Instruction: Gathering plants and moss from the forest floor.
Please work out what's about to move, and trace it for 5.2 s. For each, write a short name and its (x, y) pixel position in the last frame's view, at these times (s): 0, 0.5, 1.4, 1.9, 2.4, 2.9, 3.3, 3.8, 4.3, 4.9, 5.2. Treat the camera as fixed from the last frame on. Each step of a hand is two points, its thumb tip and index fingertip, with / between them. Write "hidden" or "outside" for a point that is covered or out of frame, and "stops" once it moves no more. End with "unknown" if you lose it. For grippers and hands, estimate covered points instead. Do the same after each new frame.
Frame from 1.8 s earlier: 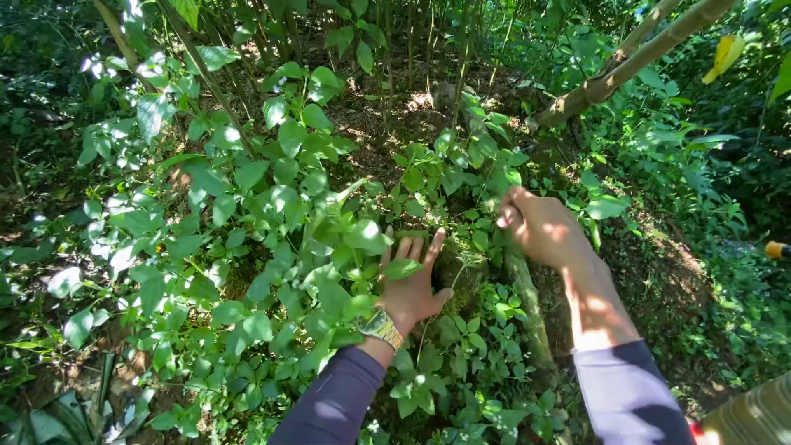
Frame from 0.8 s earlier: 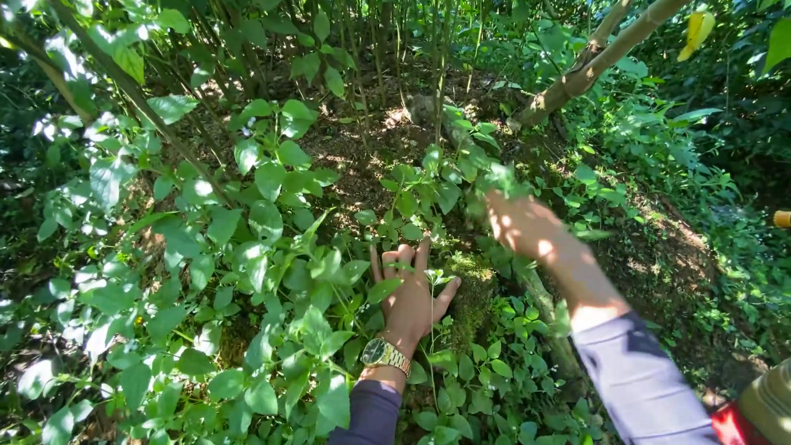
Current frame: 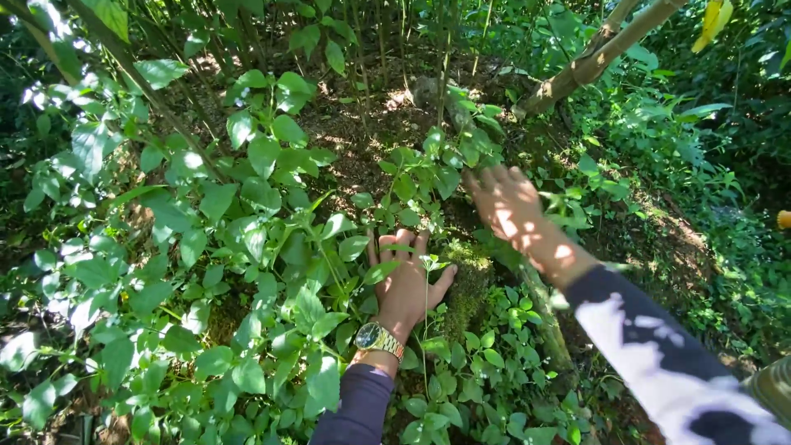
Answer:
bunch of leafy green weeds: (544, 220) (544, 260) (524, 210) (534, 199) (505, 207) (455, 213) (442, 235) (424, 240) (423, 259) (420, 263) (415, 274)
crumpled clear plastic bag: hidden hidden hidden hidden hidden (277, 282) (277, 282) (277, 282) (277, 282) (278, 299) (182, 276)
left hand: (455, 271)/(420, 236) (458, 264)/(423, 231) (447, 275)/(410, 240) (450, 279)/(411, 240) (423, 270)/(375, 240) (373, 327)/(323, 270) (353, 351)/(321, 284) (327, 361)/(289, 291) (292, 355)/(249, 295) (249, 342)/(230, 309) (132, 343)/(105, 329)
right hand: (478, 200)/(469, 170) (510, 226)/(509, 209) (451, 202)/(437, 185) (477, 200)/(463, 198) (429, 213)/(425, 190) (410, 215)/(408, 202) (392, 234)/(380, 221) (362, 250)/(354, 233) (358, 306)/(349, 296) (351, 298)/(350, 292) (330, 290)/(319, 264)

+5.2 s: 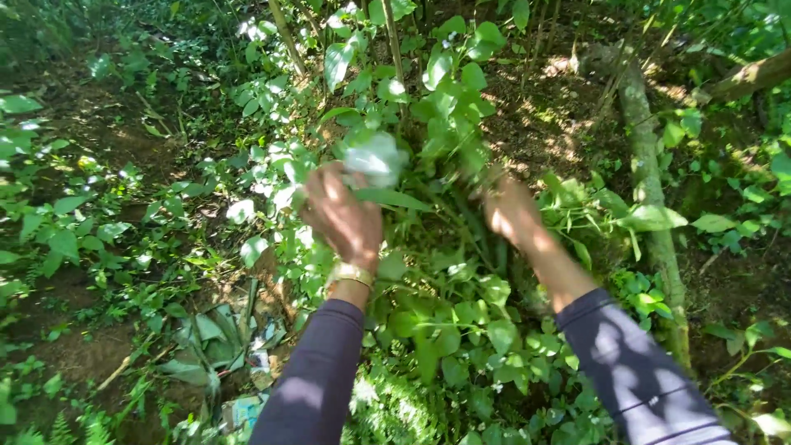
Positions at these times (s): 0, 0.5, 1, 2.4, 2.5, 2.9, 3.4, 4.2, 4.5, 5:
bunch of leafy green weeds: (575, 213) (576, 234) (556, 191) (578, 296) (576, 305) (546, 240) (514, 257) (424, 206) (403, 194) (521, 164)
crumpled clear plastic bag: (374, 158) (268, 242) (226, 389) stops
left hand: (351, 190)/(339, 174) (381, 221)/(384, 186) (478, 320)/(506, 293) (439, 316)/(446, 289) (430, 318)/(435, 288) (427, 307)/(431, 288) (439, 308)/(456, 275) (400, 296)/(409, 264) (396, 268)/(390, 239) (367, 267)/(362, 243)
right hand: (488, 206)/(480, 181) (495, 256)/(488, 253) (536, 223)/(531, 213) (507, 259)/(496, 250) (478, 277)/(477, 256) (521, 290)/(518, 307) (496, 320)/(494, 313) (421, 271)/(464, 224) (424, 248)/(433, 217) (460, 222)/(497, 208)

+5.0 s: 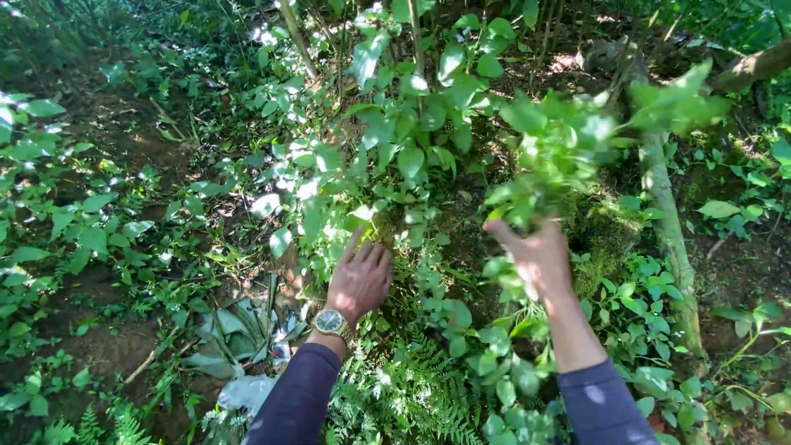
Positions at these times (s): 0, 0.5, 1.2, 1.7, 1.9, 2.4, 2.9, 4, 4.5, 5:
bunch of leafy green weeds: (550, 167) (419, 214) (448, 115) (514, 147) (536, 104) (525, 120) (360, 111) (403, 103) (300, 169) (512, 265)
left hand: (395, 271)/(389, 247) (400, 262)/(397, 241) (397, 215)/(386, 190) (416, 189)/(409, 171) (418, 186)/(413, 168) (405, 191)/(401, 174) (365, 229)/(347, 208) (298, 205)/(300, 201) (288, 206)/(292, 201) (352, 234)/(355, 224)
right hand: (490, 225)/(524, 210) (432, 281)/(432, 261) (421, 185)/(468, 159) (489, 177)/(506, 151) (473, 145)/(512, 119) (485, 143)/(486, 136) (384, 165)/(395, 123) (386, 169)/(394, 163) (338, 190)/(347, 179) (539, 328)/(557, 292)

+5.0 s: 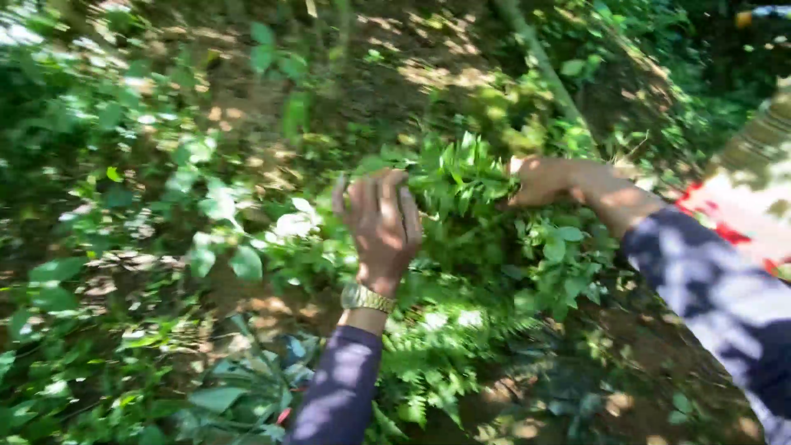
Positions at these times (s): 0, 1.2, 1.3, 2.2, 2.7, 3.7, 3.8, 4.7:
left hand: (395, 193)/(392, 181) (541, 178)/(536, 141) (537, 179)/(528, 139) (516, 189)/(528, 137) (535, 183)/(543, 135) (544, 187)/(548, 134) stops
right hand: (511, 214)/(503, 181) (560, 184)/(551, 162) (542, 202)/(540, 190) (545, 134)/(542, 132) (547, 168)/(542, 184) (568, 143)/(568, 124) (556, 147)/(553, 126) (544, 212)/(549, 188)

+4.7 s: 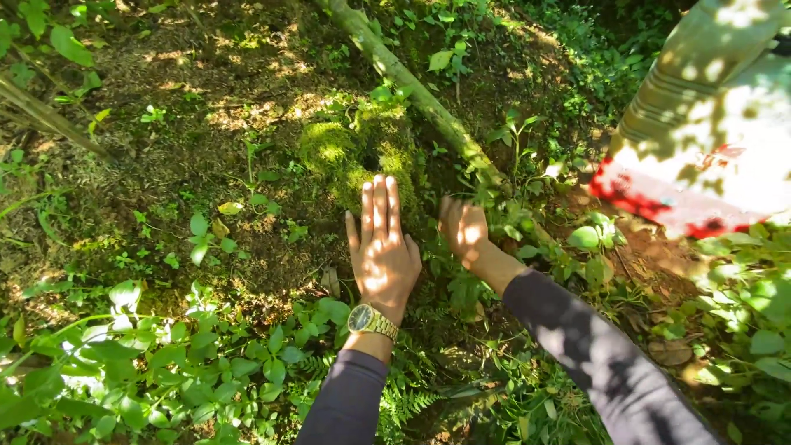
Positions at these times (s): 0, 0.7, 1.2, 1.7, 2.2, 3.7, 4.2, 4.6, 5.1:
handful of small leafy weeds: (488, 210) (472, 226) (479, 313) (502, 313) (486, 308) (484, 308) hidden hidden hidden
left hand: (402, 237)/(389, 179) (426, 269)/(434, 224) (425, 254)/(431, 233) (420, 261)/(426, 248) (442, 272)/(447, 259) (434, 281)/(439, 269) (429, 270)/(433, 252) (421, 267)/(424, 256) (427, 276)/(431, 268)
right hand: (447, 230)/(447, 201) (485, 192)/(475, 190) (468, 276)/(449, 241) (498, 293)/(493, 286) (500, 260)/(501, 258) (494, 294)/(486, 284) (454, 260)/(466, 232) (479, 279)/(479, 279) (473, 225)/(470, 222)

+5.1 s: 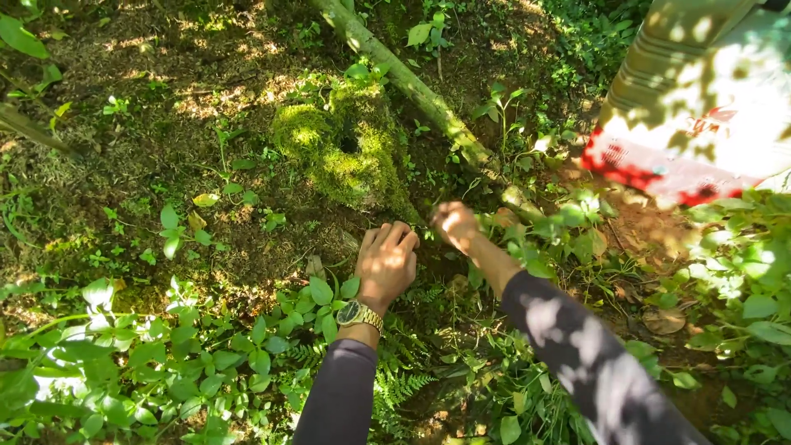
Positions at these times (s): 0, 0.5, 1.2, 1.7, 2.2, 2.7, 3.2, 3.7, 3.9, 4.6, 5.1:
broad-leaved green sprig: hidden hidden (332, 304) (332, 304) (332, 304) (332, 304) (332, 304) (323, 302) (302, 309) (285, 290) (167, 403)
left hand: (410, 249)/(413, 241) (424, 250)/(427, 240) (459, 247)/(464, 243) (466, 252)/(469, 249) (447, 252)/(451, 246) (441, 255)/(445, 249) (408, 253)/(412, 250) (256, 314)/(255, 298) (207, 348)/(202, 336) (131, 348)/(136, 336) (77, 373)/(94, 364)
right hand: (460, 199)/(457, 196) (433, 234)/(439, 229) (507, 293)/(500, 283) (503, 253)/(502, 244) (488, 235)/(472, 207) (492, 252)/(498, 240) (455, 261)/(460, 259) (396, 327)/(393, 323) (340, 352)/(328, 333) (301, 326)/(283, 306) (230, 424)/(217, 398)

